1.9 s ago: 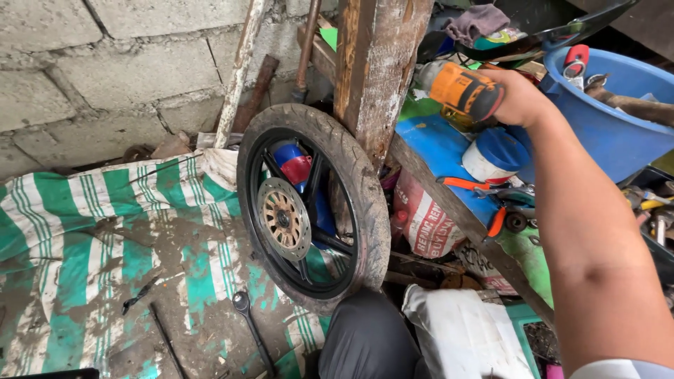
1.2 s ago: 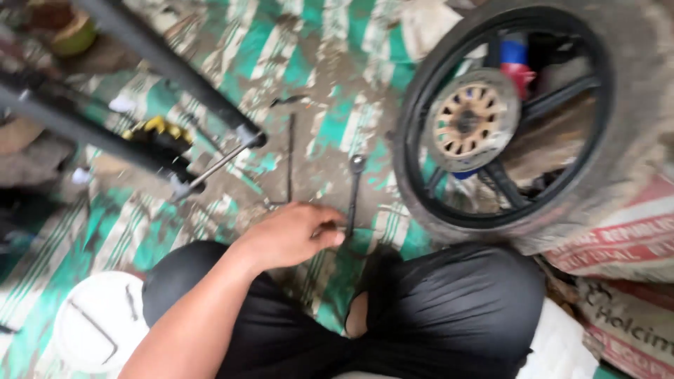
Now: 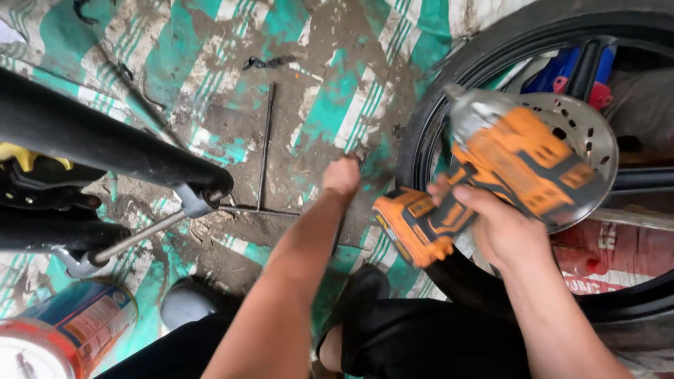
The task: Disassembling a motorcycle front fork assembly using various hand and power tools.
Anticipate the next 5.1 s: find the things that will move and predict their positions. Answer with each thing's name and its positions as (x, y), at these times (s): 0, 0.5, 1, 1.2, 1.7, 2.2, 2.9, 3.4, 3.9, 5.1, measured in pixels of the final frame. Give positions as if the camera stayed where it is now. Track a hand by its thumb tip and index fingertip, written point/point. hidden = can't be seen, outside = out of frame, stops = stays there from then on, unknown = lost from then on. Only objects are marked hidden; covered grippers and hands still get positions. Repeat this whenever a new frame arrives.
orange cordless impact wrench: (490, 179) (399, 107) (410, 114) (414, 109) (429, 104) stops
black ratchet wrench: (345, 200) (338, 245) (319, 343) (315, 352) outside hidden outside outside outside outside
short chrome socket: (346, 206) (323, 250) (294, 343) (291, 347) outside hidden hidden hidden hidden hidden
slim metal hex bit adapter: (52, 375) (52, 375) (52, 375) (52, 375) (52, 375) (52, 375) (52, 375) (52, 375) (52, 375) outside
left hand: (351, 164)/(350, 163) (326, 255)/(317, 247) (288, 346)/(286, 327) (287, 349)/(289, 328) outside unknown
right hand: (464, 196)/(467, 159) (378, 118)/(396, 103) (391, 113)/(408, 106) (393, 122)/(410, 118) (359, 296)/(293, 231) outside outside/(25, 366) outside outside (314, 312)/(286, 276)

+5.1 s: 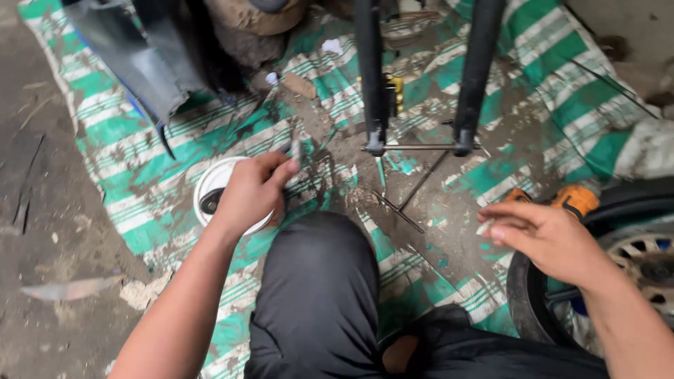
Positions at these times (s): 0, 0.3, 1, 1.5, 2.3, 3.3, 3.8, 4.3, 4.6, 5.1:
short chrome socket: hidden hidden (499, 227) (507, 229) (507, 228) (498, 227) (489, 176) (479, 118) (477, 122) (474, 123)
slim metal hex bit adapter: (295, 151) (540, 189) (554, 209) (544, 213) (543, 215) (535, 217) (527, 199) (460, 181) (454, 174) (457, 172)
left hand: (294, 170)/(294, 179) (522, 198)/(517, 205) (508, 253)/(494, 204) (515, 249)/(501, 213) (516, 250)/(506, 218) (507, 247)/(496, 219) (490, 172)/(491, 163) (480, 124)/(489, 114) (480, 127)/(489, 120) (476, 128)/(484, 122)
right hand: (500, 235)/(485, 214) (548, 220)/(529, 198) (573, 206)/(557, 194) (568, 213)/(550, 196) (566, 216)/(548, 197) (551, 219)/(540, 200) (533, 197)/(523, 183) (452, 179)/(457, 170) (452, 174)/(459, 163) (459, 172)/(465, 162)

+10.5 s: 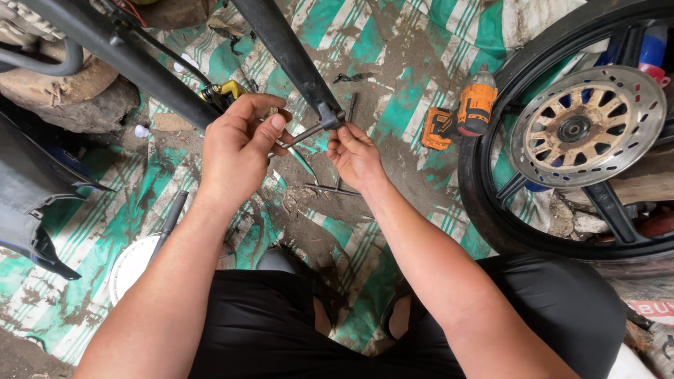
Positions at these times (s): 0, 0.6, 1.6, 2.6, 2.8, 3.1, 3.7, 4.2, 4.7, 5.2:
short chrome socket: (274, 112) (276, 110) (269, 116) (242, 122) (236, 123) (226, 125) (279, 158) (270, 167) (269, 173) (272, 173)
slim metal hex bit adapter: hidden (337, 140) (346, 131) (301, 143) (287, 147) (261, 153) (315, 129) (307, 127) (300, 136) (303, 137)
left hand: (277, 116)/(281, 107) (282, 116)/(285, 107) (271, 121)/(282, 112) (243, 98)/(269, 112) (236, 97)/(263, 110) (182, 90)/(212, 99) (283, 121)/(294, 155) (225, 99)/(297, 132) (235, 100)/(294, 142) (243, 98)/(286, 143)
right hand: (343, 127)/(340, 122) (345, 127)/(341, 123) (355, 132)/(353, 129) (259, 126)/(270, 145) (256, 129)/(265, 144) (272, 151)/(271, 160) (289, 151)/(281, 115) (297, 127)/(298, 114) (294, 135)/(292, 121) (296, 139)/(290, 123)

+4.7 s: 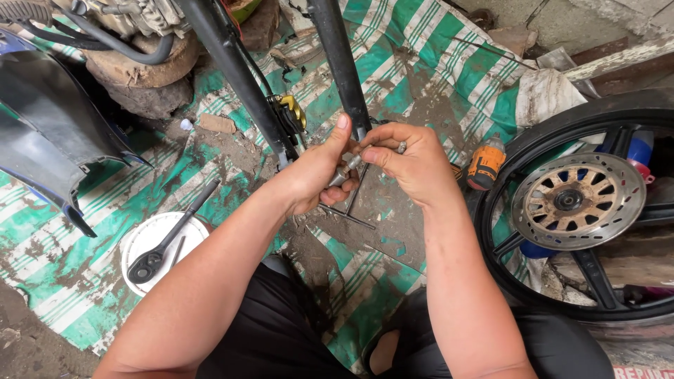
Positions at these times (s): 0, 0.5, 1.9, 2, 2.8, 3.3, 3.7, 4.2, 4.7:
short chrome socket: (339, 178) (341, 179) (357, 160) (361, 161) (384, 172) (376, 160) (374, 158) (362, 155) (365, 156)
slim metal hex bit adapter: (369, 156) (371, 158) (371, 125) (368, 143) (130, 168) (156, 284) (158, 276) (168, 268) hidden
left hand: (340, 111)/(364, 159) (345, 113)/(358, 158) (359, 124)/(379, 131) (362, 124)/(380, 129) (160, 183)/(124, 147) (170, 284)/(160, 278) (173, 278)/(161, 269) (171, 272)/(158, 266) (229, 148)/(218, 138)
right hand: (365, 154)/(366, 142) (365, 157)/(364, 143) (383, 135)/(392, 116) (376, 138)/(384, 122) (393, 172)/(380, 157) (382, 161)/(380, 148) (382, 156)/(380, 150) (375, 148)/(373, 149) (373, 157)/(371, 148)

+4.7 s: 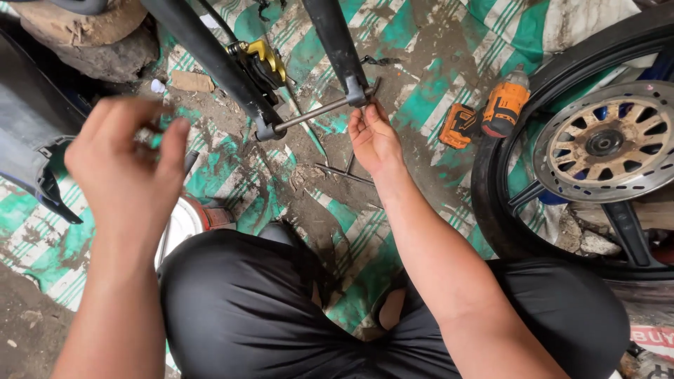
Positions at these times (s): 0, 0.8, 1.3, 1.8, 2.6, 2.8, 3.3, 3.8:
left hand: (183, 127)/(164, 118) (324, 80)/(321, 73) (323, 83)/(319, 76) (320, 84)/(316, 79) (319, 83)/(317, 81) stops
right hand: (371, 109)/(369, 99) (376, 111)/(373, 98) (381, 105)/(374, 102) (379, 106)/(375, 100) (374, 105)/(374, 98) (373, 106)/(374, 98) (377, 107)/(377, 98) (382, 101)/(378, 103)

